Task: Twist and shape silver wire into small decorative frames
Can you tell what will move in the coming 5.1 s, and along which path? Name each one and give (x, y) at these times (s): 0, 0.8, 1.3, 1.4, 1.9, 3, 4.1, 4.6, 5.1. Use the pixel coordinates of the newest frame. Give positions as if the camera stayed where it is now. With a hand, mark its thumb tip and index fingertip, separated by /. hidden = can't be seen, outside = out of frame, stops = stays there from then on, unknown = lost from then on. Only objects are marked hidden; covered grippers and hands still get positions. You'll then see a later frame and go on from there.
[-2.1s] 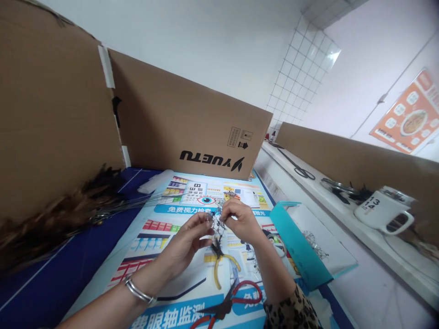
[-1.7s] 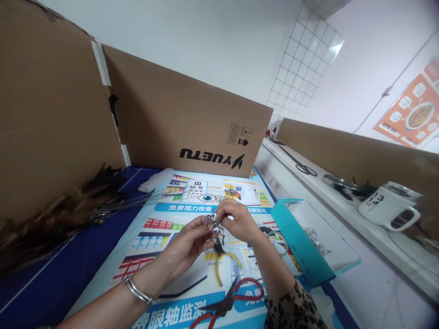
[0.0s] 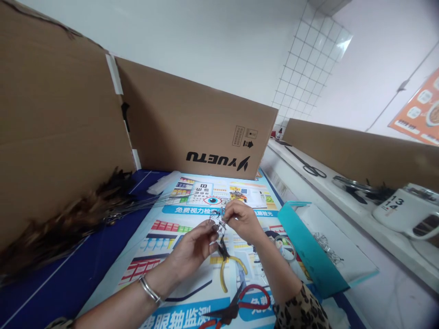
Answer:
left hand: (213, 226)/(214, 224) (209, 224)/(207, 226) (209, 225)/(210, 217) (210, 225)/(210, 218) (212, 227)/(211, 221) (209, 218)/(205, 215) (204, 228)/(197, 227) (214, 227)/(207, 228) (207, 222)/(201, 221)
right hand: (227, 218)/(226, 222) (229, 220)/(224, 222) (227, 221)/(222, 223) (226, 221)/(221, 223) (224, 222)/(220, 224) (226, 221)/(228, 221) (230, 227)/(227, 234) (222, 226)/(223, 231) (227, 224)/(229, 226)

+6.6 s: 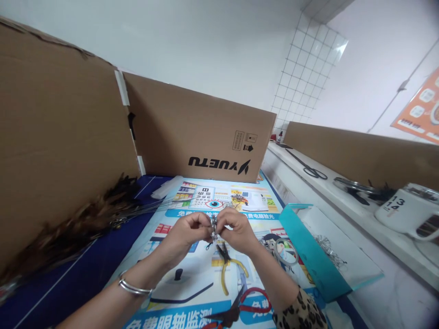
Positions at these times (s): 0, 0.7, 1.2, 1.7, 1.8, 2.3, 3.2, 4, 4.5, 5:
tangled bunch of small silver wire pieces: (214, 228) (232, 183) (235, 188) (233, 196) (231, 197) (230, 198) (229, 196) (228, 198) (226, 197) (232, 194)
left hand: (213, 231)/(207, 231) (224, 177)/(218, 175) (233, 188)/(226, 185) (233, 198)/(228, 196) (228, 197)/(223, 194) (227, 196)/(222, 193) (222, 191)/(218, 189) (224, 192)/(222, 190) (221, 190)/(218, 191) (225, 188)/(222, 186)
right hand: (220, 230)/(219, 235) (242, 183)/(246, 177) (241, 188)/(244, 186) (236, 197)/(238, 198) (236, 197)/(239, 199) (233, 197)/(236, 197) (236, 199)/(242, 197) (236, 198)/(238, 194) (235, 197)/(237, 191) (244, 195)/(244, 190)

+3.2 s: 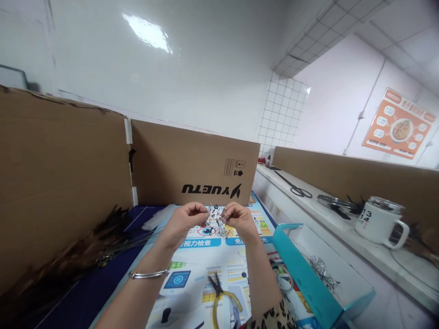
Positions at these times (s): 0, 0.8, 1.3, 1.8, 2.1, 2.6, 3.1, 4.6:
tangled bunch of small silver wire pieces: (216, 219) (216, 221) (214, 220) (219, 218) (223, 218) (224, 231) (215, 242) (218, 236)
left hand: (210, 215)/(207, 213) (212, 216)/(210, 215) (210, 214)/(207, 215) (214, 212)/(211, 210) (219, 212)/(216, 210) (222, 229)/(221, 223) (219, 242)/(216, 235) (216, 239)/(215, 232)
right hand: (223, 221)/(228, 219) (223, 221)/(224, 217) (222, 220)/(224, 214) (230, 217)/(231, 212) (233, 217)/(233, 212) (229, 221)/(226, 220) (216, 235)/(214, 234) (221, 228)/(219, 227)

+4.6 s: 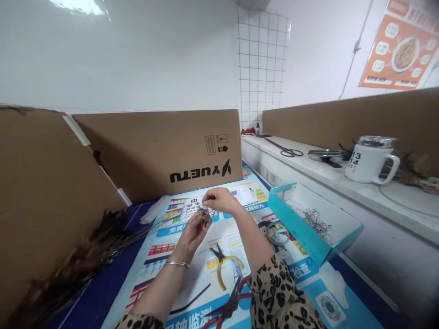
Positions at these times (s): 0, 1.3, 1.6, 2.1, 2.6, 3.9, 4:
left hand: (205, 216)/(203, 210) (203, 215)/(202, 209) (203, 215)/(202, 209) (200, 214)/(199, 208) (198, 210)/(198, 205) stops

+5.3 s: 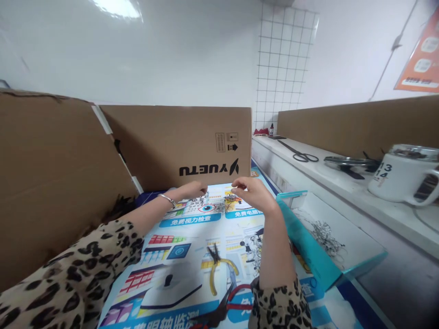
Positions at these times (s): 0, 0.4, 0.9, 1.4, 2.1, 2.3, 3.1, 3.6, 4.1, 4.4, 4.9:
right hand: (235, 190)/(234, 189) (233, 193)/(233, 190) (235, 191)/(234, 188) (233, 193)/(232, 188) (239, 195)/(236, 188) (240, 203)/(236, 193) (232, 195)/(234, 193) (209, 201)/(210, 185) (211, 198)/(210, 195) (214, 195)/(213, 194) (210, 196)/(211, 195)

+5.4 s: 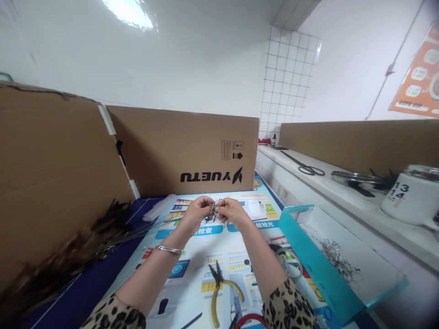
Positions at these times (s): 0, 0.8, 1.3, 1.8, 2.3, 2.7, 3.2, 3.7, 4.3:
tangled bunch of small silver wire pieces: (215, 211) (226, 208) (223, 210) stops
left hand: (215, 208)/(214, 203) (224, 214)/(225, 202) (221, 212)/(222, 208) (219, 208)/(220, 207) (210, 203)/(210, 203) (215, 205)/(214, 204) (209, 202)/(208, 202) (214, 205)/(212, 205) (215, 206)/(214, 207)
right hand: (216, 209)/(218, 208) (231, 205)/(231, 204) (227, 206)/(227, 207) (225, 207)/(225, 208) (228, 207)/(228, 205) (227, 206)/(227, 204) (229, 207)/(229, 205) stops

